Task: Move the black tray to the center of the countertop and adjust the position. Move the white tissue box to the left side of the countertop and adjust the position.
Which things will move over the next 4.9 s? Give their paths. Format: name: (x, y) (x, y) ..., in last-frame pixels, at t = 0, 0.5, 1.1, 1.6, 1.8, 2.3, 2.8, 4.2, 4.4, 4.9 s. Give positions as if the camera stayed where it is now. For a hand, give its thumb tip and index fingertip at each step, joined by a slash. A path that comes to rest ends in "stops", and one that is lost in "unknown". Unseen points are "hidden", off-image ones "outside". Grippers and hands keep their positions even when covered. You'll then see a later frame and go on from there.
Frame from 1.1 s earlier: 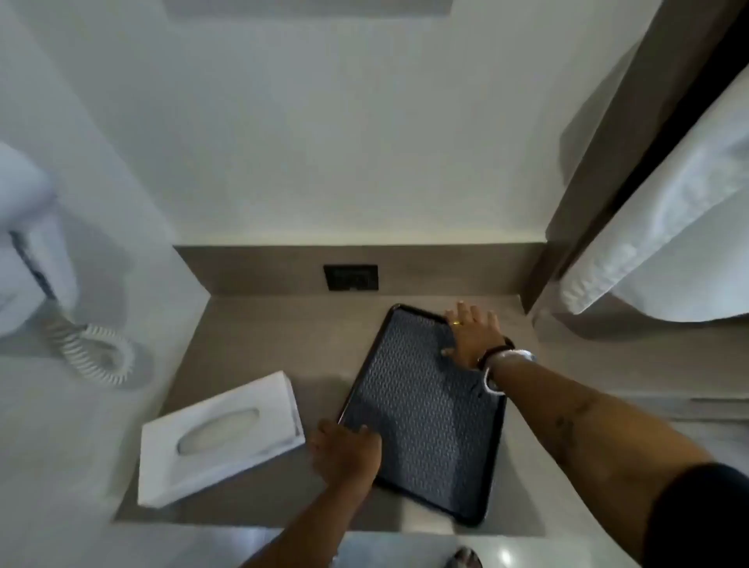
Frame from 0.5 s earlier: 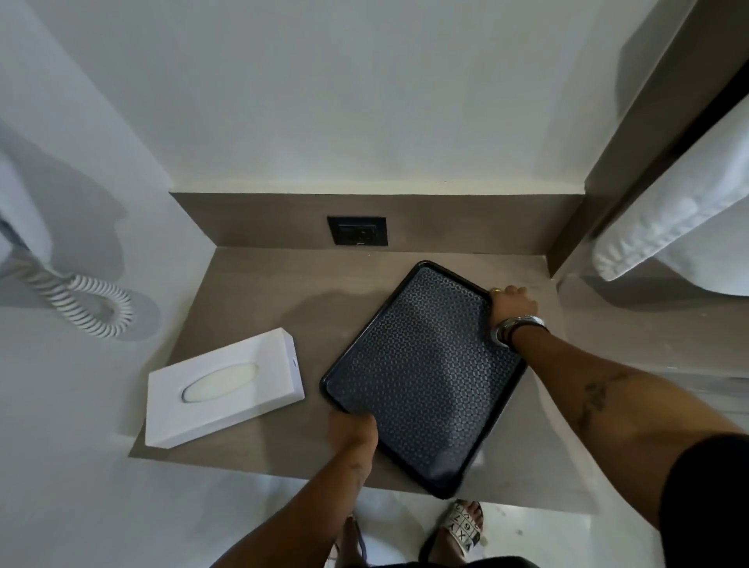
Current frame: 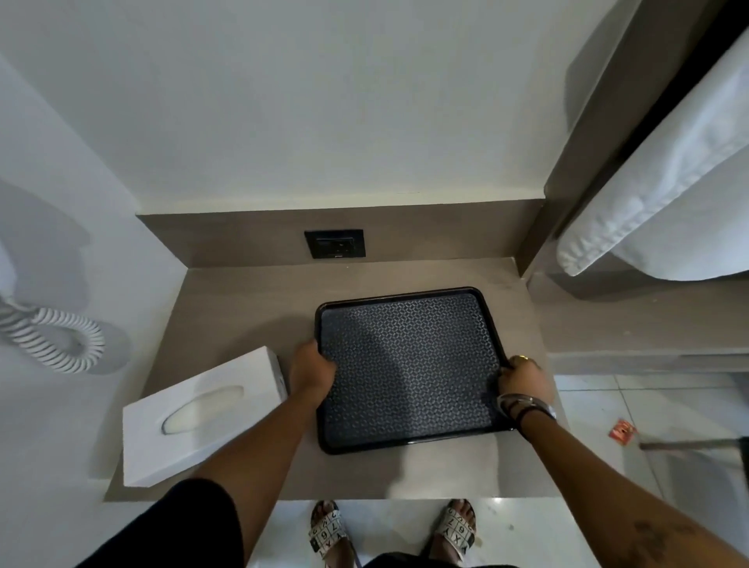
black textured tray: (412, 368) (411, 369) (413, 365) (411, 336) (409, 326) (405, 315) stops
white tissue box: (205, 412) (205, 412) (205, 412) (205, 412) (205, 412) (205, 412) (205, 412) (192, 365) (192, 366) (181, 364)
left hand: (324, 360)/(331, 364) (336, 351)/(322, 350) (399, 454)/(375, 408) (399, 410)/(374, 374) (396, 397)/(371, 358) (390, 386)/(369, 347) (341, 381)/(315, 332) (239, 359)/(174, 327) (237, 354)/(170, 331) (232, 429)/(218, 363)
right hand: (507, 375)/(506, 374) (503, 377)/(517, 377) (419, 457)/(445, 412) (415, 414)/(441, 374) (413, 401)/(438, 363) (410, 386)/(435, 349) (360, 444)/(373, 395) (289, 461)/(306, 405) stops

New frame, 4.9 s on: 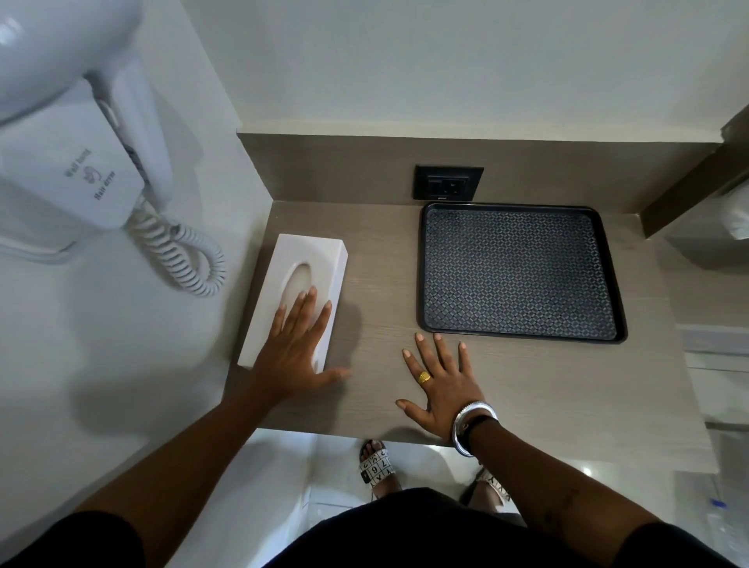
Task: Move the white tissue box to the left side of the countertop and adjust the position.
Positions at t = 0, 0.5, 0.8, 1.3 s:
white tissue box: (295, 299) (281, 272) (279, 250) (282, 236)
left hand: (347, 369)/(327, 302) (339, 329)/(313, 272) (332, 302)/(308, 251) (330, 285)/(308, 241)

